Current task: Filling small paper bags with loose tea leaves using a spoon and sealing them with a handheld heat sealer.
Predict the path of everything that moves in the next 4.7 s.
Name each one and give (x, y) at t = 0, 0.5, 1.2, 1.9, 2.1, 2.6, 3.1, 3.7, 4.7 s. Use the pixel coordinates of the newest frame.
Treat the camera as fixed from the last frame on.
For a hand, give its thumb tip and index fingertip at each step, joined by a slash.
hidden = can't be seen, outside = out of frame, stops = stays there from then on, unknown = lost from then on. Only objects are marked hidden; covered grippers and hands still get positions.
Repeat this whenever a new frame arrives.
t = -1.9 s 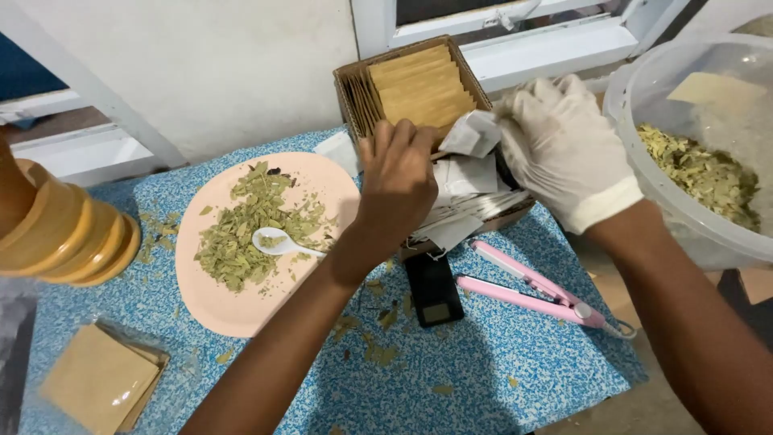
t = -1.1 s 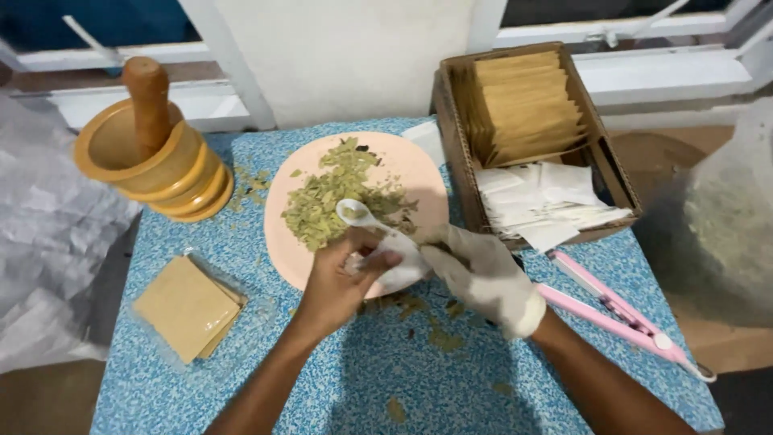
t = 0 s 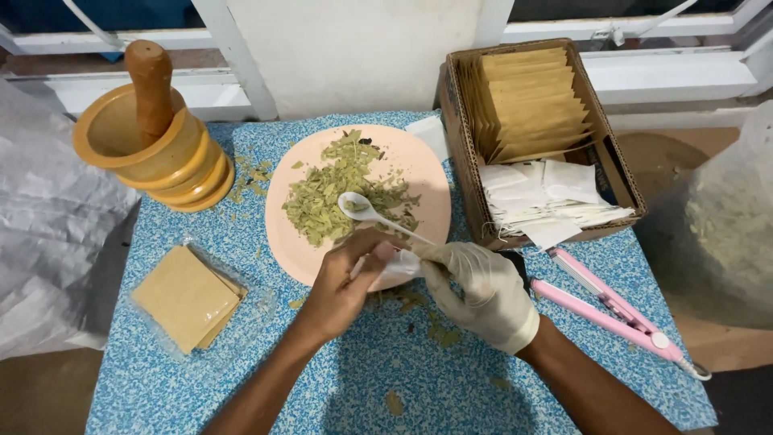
small white paper tea bag: (397, 269) (398, 273) (405, 280) (413, 272) (416, 273) (416, 277) (415, 280) (422, 277) (414, 281)
left hand: (387, 247)/(403, 246) (395, 249)/(405, 252) (390, 248)/(401, 259) (399, 252)/(400, 249) (397, 253)/(398, 245) (408, 265)/(407, 248) (405, 264)/(409, 257) (418, 278)/(420, 254) (417, 280)/(411, 272)
right hand: (422, 259)/(424, 261) (420, 266)/(427, 262) (413, 275)/(420, 267) (430, 255)/(439, 253) (430, 254)/(426, 243) (420, 255)/(424, 262) (422, 259)/(436, 273) (430, 253)/(428, 256) (410, 259)/(423, 263)

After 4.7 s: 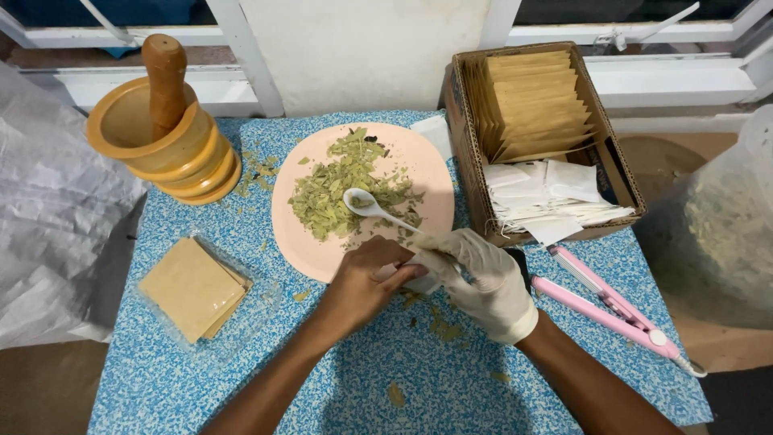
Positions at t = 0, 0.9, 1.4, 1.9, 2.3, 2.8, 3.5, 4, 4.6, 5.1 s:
small white paper tea bag: (418, 275) (417, 275) (403, 262) (399, 262) (414, 276) (405, 267) (414, 275) (417, 267) (419, 256) (414, 251)
pink handheld heat sealer: (605, 306) (605, 306) (605, 306) (605, 306) (605, 306) (605, 306) (605, 306) (605, 306) (605, 306) (591, 300)
left hand: (420, 275)/(414, 267) (422, 269)/(415, 255) (418, 266)/(411, 256) (418, 270)/(414, 242) (417, 266)/(412, 255) (420, 266)/(410, 257) (417, 266)/(410, 255) (421, 261)/(416, 251) (405, 253)/(407, 246) (393, 257)/(396, 240)
right hand: (414, 253)/(427, 257) (418, 252)/(429, 254) (413, 252)/(428, 246) (422, 260)/(430, 259) (418, 256)/(423, 256) (421, 254)/(435, 256) (419, 253)/(431, 252) (428, 252)/(434, 251) (497, 251)/(500, 230) (574, 320)/(595, 268)

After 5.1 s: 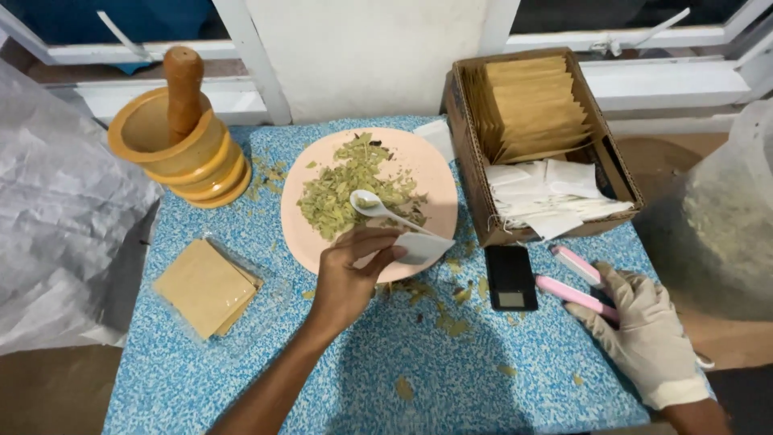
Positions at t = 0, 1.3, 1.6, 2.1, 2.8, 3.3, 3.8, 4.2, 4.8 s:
small white paper tea bag: (419, 248) (411, 239) (417, 246) (424, 253) (421, 259) (419, 261) (417, 262) (417, 262) (412, 266)
pink handheld heat sealer: (594, 295) (441, 239) (444, 248) (445, 252) stops
right hand: (579, 315)/(598, 264) (450, 235)/(434, 200) (446, 280)/(440, 217) (437, 272)/(457, 227) (442, 276)/(449, 234) (437, 273)/(450, 233) (439, 273)/(453, 235) stops

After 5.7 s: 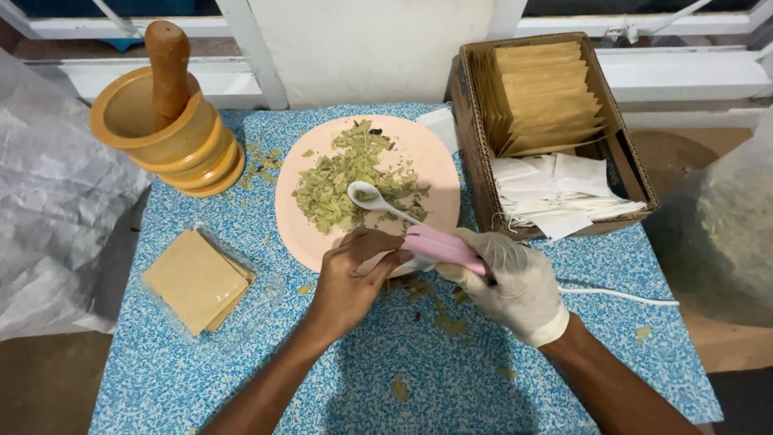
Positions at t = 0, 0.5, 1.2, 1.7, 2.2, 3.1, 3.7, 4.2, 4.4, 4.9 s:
small white paper tea bag: (417, 262) (404, 271) (406, 270) (410, 267) (402, 269) (406, 267) (415, 270) stops
left hand: (404, 252)/(402, 242) (430, 281)/(421, 254) (420, 278)/(425, 269) (419, 273)/(411, 255) (426, 277)/(415, 270) (408, 261)/(405, 251) stops

